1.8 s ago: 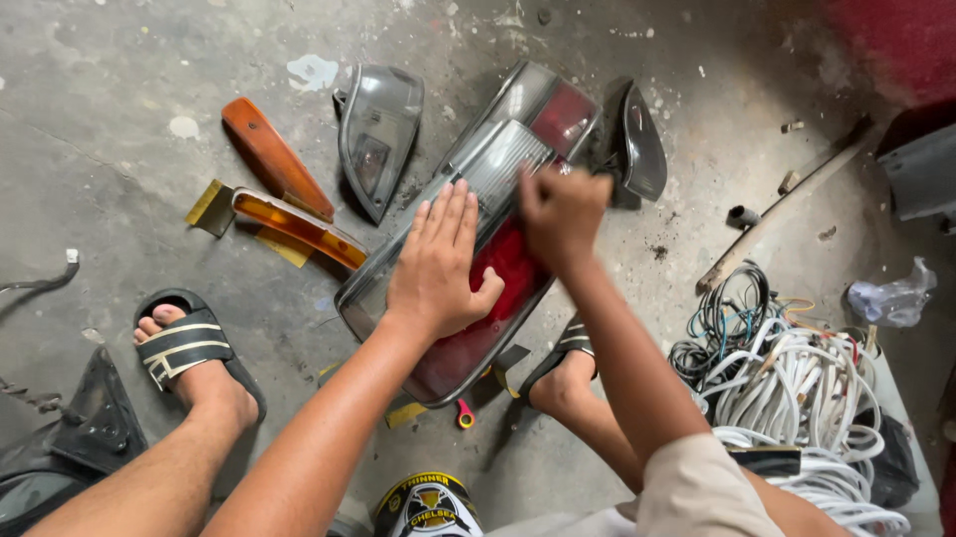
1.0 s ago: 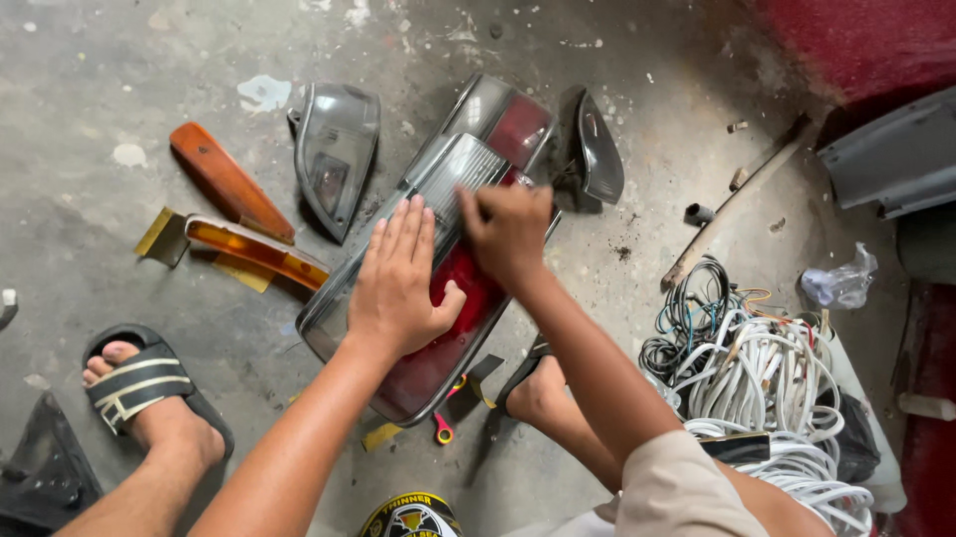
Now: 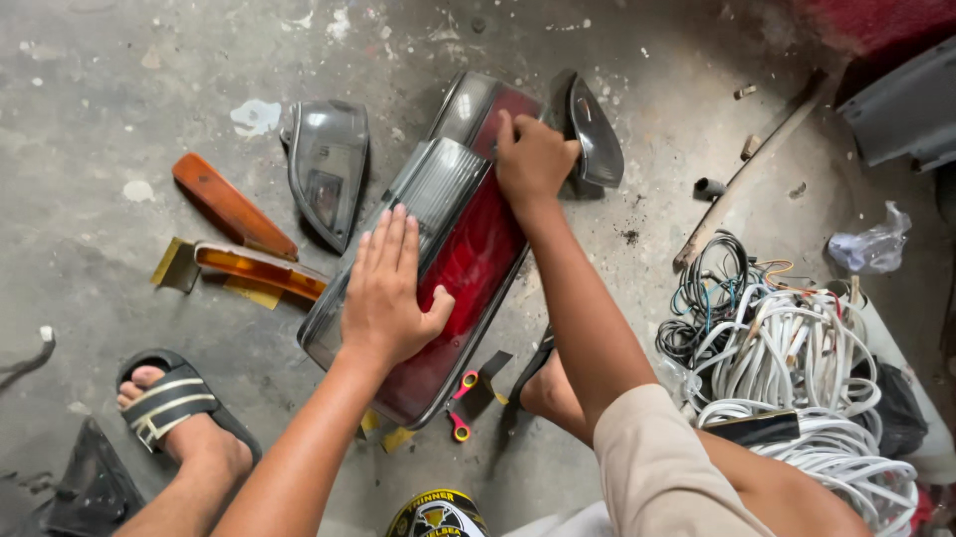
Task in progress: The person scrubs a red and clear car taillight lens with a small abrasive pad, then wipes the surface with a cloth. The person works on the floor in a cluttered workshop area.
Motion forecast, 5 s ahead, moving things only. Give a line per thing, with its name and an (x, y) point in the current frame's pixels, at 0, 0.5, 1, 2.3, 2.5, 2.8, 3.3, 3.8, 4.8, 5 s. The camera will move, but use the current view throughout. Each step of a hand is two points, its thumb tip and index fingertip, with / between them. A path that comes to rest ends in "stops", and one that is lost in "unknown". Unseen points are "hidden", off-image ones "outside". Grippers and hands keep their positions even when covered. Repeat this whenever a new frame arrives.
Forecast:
small dark abrasive pad: (517, 131) hidden hidden hidden hidden (551, 168) hidden hidden hidden hidden
right hand: (495, 117)/(508, 147) (495, 147)/(508, 173) (493, 179)/(507, 207) (501, 190)/(525, 214) (514, 163)/(535, 192) (531, 156)/(550, 185) (518, 171)/(533, 201) (471, 237)/(495, 260) (515, 175)/(528, 203) (485, 198)/(500, 228)

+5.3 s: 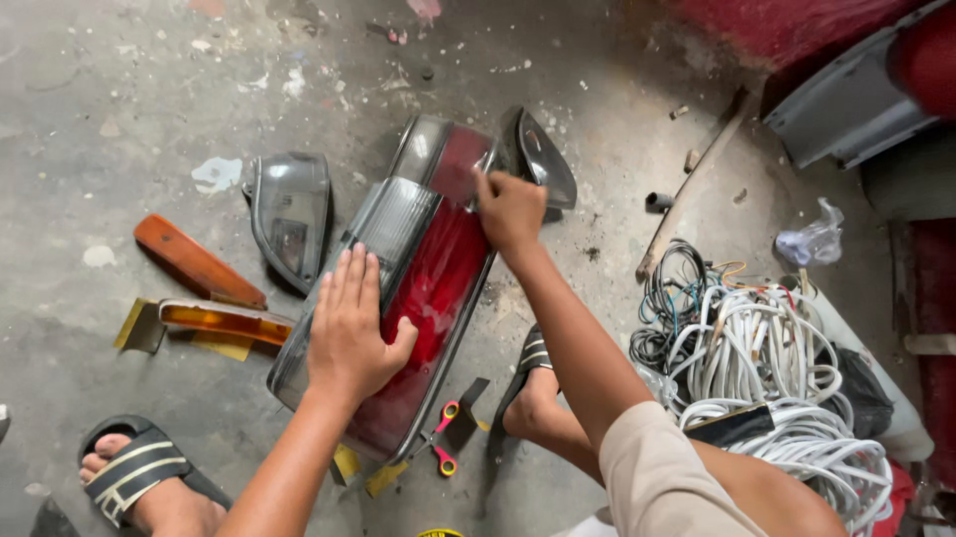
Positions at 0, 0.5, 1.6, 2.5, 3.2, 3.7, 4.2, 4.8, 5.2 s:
small dark abrasive pad: hidden hidden hidden (486, 279) (405, 338) (406, 320) (487, 239) (426, 275) (443, 260)
large red and clear taillight: (384, 315) (380, 319) (386, 317) (397, 340) (397, 340) (397, 340) (384, 334) (392, 323) (395, 325)
left hand: (404, 326)/(373, 259) (404, 326)/(374, 258) (403, 325)/(372, 257) (487, 315)/(465, 283) (389, 300)/(370, 328) (387, 280)/(380, 302) (426, 299)/(415, 287) stops
right hand: (470, 176)/(487, 203) (453, 188)/(474, 212) (467, 140)/(486, 169) (492, 237)/(490, 279) (433, 290)/(426, 327) (403, 295)/(397, 283) (482, 244)/(472, 214) (423, 297)/(420, 266) (445, 276)/(443, 246)

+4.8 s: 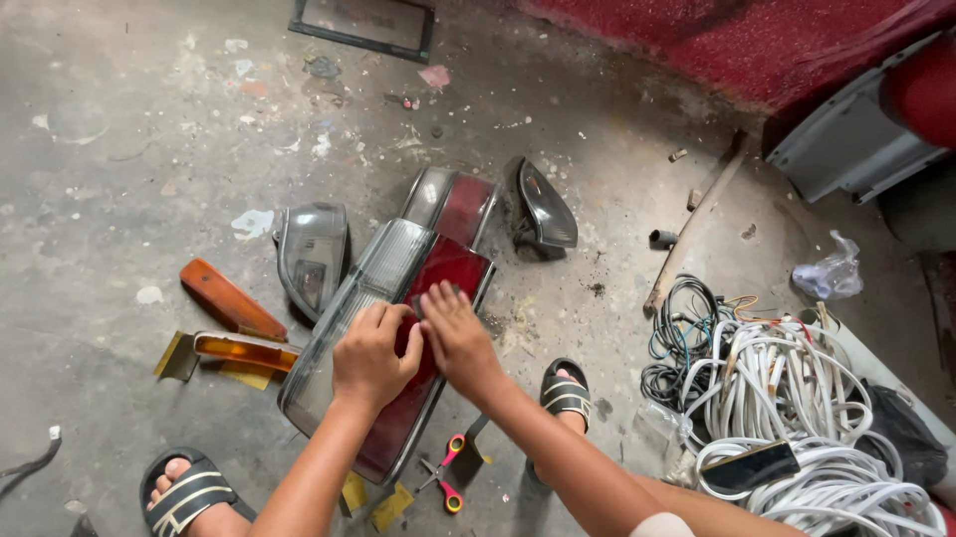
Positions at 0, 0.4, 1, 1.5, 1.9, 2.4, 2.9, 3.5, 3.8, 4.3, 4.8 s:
small dark abrasive pad: (423, 306) (440, 293) (430, 305) (457, 247) (450, 274) (441, 286) (457, 253) (434, 285) (426, 293) (441, 237) (424, 283)
left hand: (415, 327)/(407, 314) (420, 331)/(409, 314) (414, 337)/(409, 320) (417, 350)/(409, 331) (418, 365)/(413, 345) (418, 368)/(400, 368) (415, 368)/(396, 371) (418, 373)/(397, 375) (419, 371)/(399, 374) stops
right hand: (420, 326)/(416, 297) (441, 308)/(439, 280) (430, 326)/(430, 294) (456, 261)/(459, 237) (450, 292)/(451, 264) (455, 302)/(445, 274) (455, 267)/(460, 243) (446, 305)/(437, 273) (434, 313)/(427, 283) (435, 244)/(435, 225) (418, 303)/(417, 275)

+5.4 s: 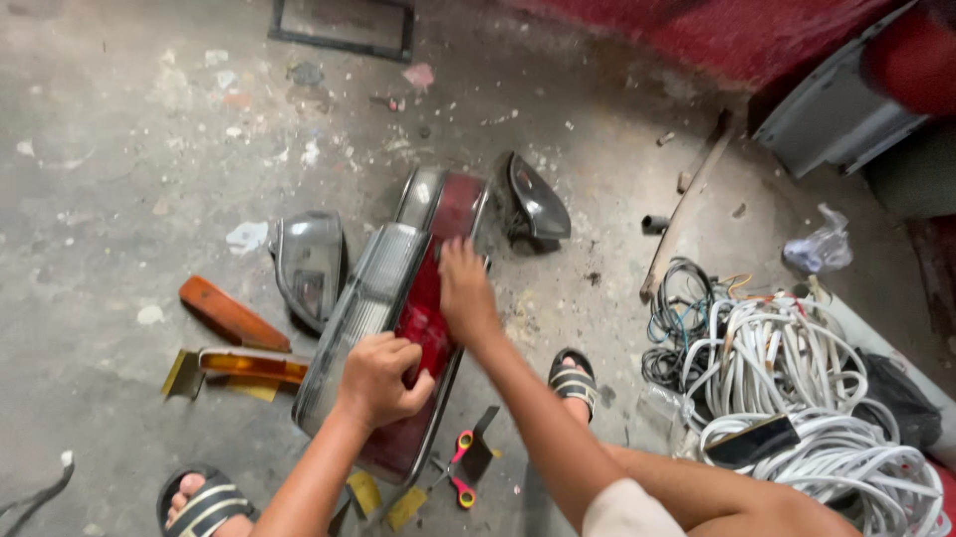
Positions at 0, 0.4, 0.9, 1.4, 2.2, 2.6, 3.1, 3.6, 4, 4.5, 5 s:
small dark abrasive pad: (442, 254) (431, 291) (439, 283) (458, 251) (421, 293) (422, 283) (440, 233) (429, 280) (425, 283) (446, 238) (442, 278)
right hand: (443, 272)/(444, 246) (434, 310)/(431, 281) (446, 295)/(438, 274) (459, 263)/(457, 241) (428, 314)/(417, 284) (420, 300)/(415, 275) (433, 242)/(433, 223) (415, 303)/(410, 278) (430, 298)/(423, 273) (447, 250)/(444, 232) (440, 294)/(441, 272)

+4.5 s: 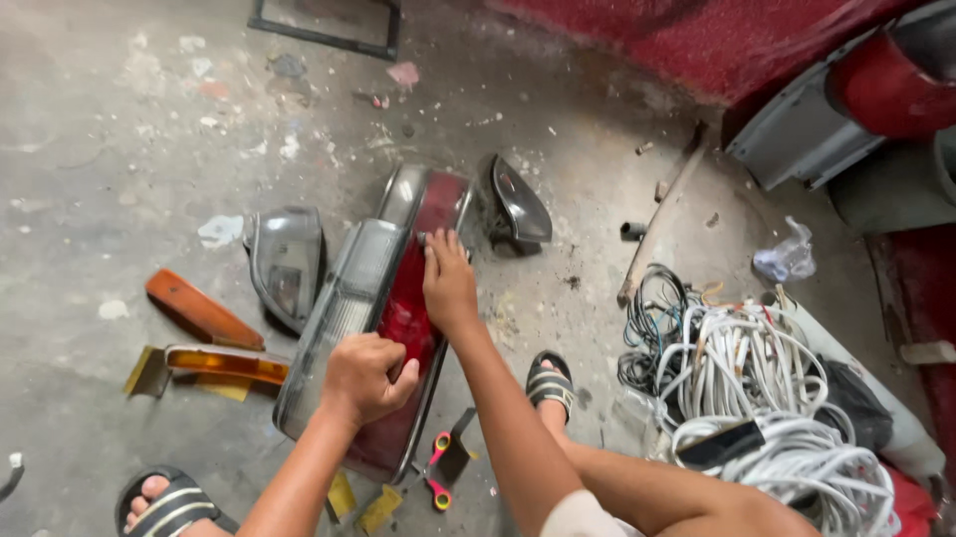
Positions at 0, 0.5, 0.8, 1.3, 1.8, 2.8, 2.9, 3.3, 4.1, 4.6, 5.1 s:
small dark abrasive pad: (427, 240) (423, 280) (425, 279) (431, 255) (433, 247) (453, 352) (447, 370) (410, 401) (424, 312) (417, 279) (413, 273)
large red and clear taillight: (373, 349) (369, 355) (374, 354) (375, 345) (373, 345) (374, 369) (374, 369) (374, 369) (371, 368) (369, 364) (372, 359)
left hand: (412, 362)/(384, 378) (417, 368)/(387, 380) (418, 368)/(389, 379) (415, 367)/(388, 379) (419, 370)/(384, 383) (437, 347)/(430, 338) (432, 364)/(424, 351) (407, 420)/(403, 410) (409, 416)/(357, 354) (411, 421)/(357, 351) (411, 422)/(346, 351)
right hand: (428, 252)/(425, 234) (421, 296)/(422, 274) (426, 299)/(426, 271) (435, 276)/(431, 248) (431, 262)/(435, 242) (444, 345)/(443, 335) (443, 349)/(433, 341) (407, 390)/(409, 400) (403, 309)/(430, 318) (398, 281)/(429, 285) (383, 316)/(405, 329)

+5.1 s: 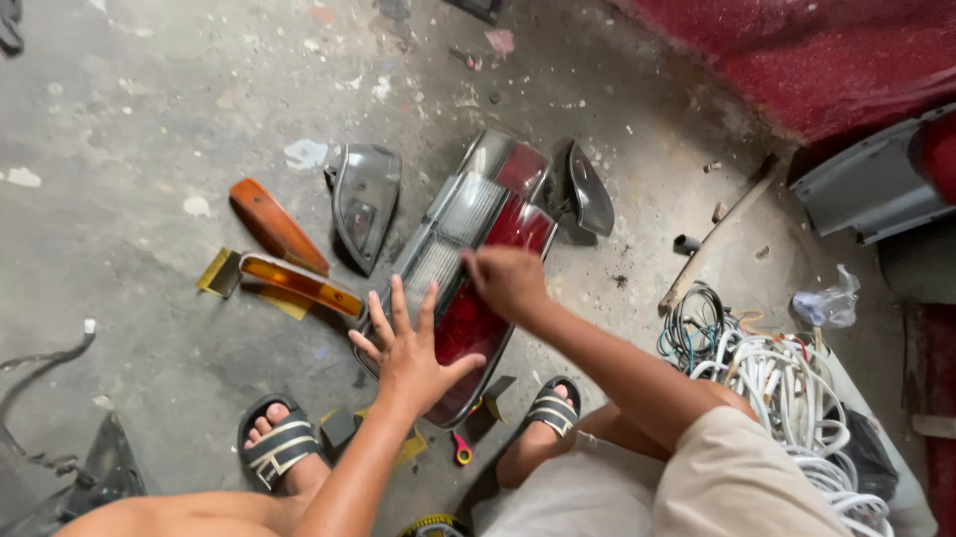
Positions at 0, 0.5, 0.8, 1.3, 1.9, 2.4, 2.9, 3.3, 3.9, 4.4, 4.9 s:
small dark abrasive pad: (501, 226) (499, 218) (500, 222) hidden hidden hidden hidden hidden hidden (605, 281) (535, 281)
left hand: (479, 363)/(433, 283) (480, 361)/(434, 280) (481, 362)/(435, 283) (482, 363)/(436, 283) (482, 359)/(432, 282) (480, 363)/(423, 279) (482, 362)/(426, 280) (481, 363)/(426, 280) (481, 360)/(425, 277) (509, 336)/(476, 273) (478, 388)/(474, 327)
right hand: (466, 260)/(482, 277) (487, 210)/(501, 230) (487, 212)/(503, 233) (471, 241)/(485, 254) (455, 273)/(468, 286) (492, 207)/(503, 229) (452, 270)/(473, 285) (461, 263)/(476, 278) (464, 250)/(481, 268) (610, 228)/(605, 284) (528, 244)/(529, 281)

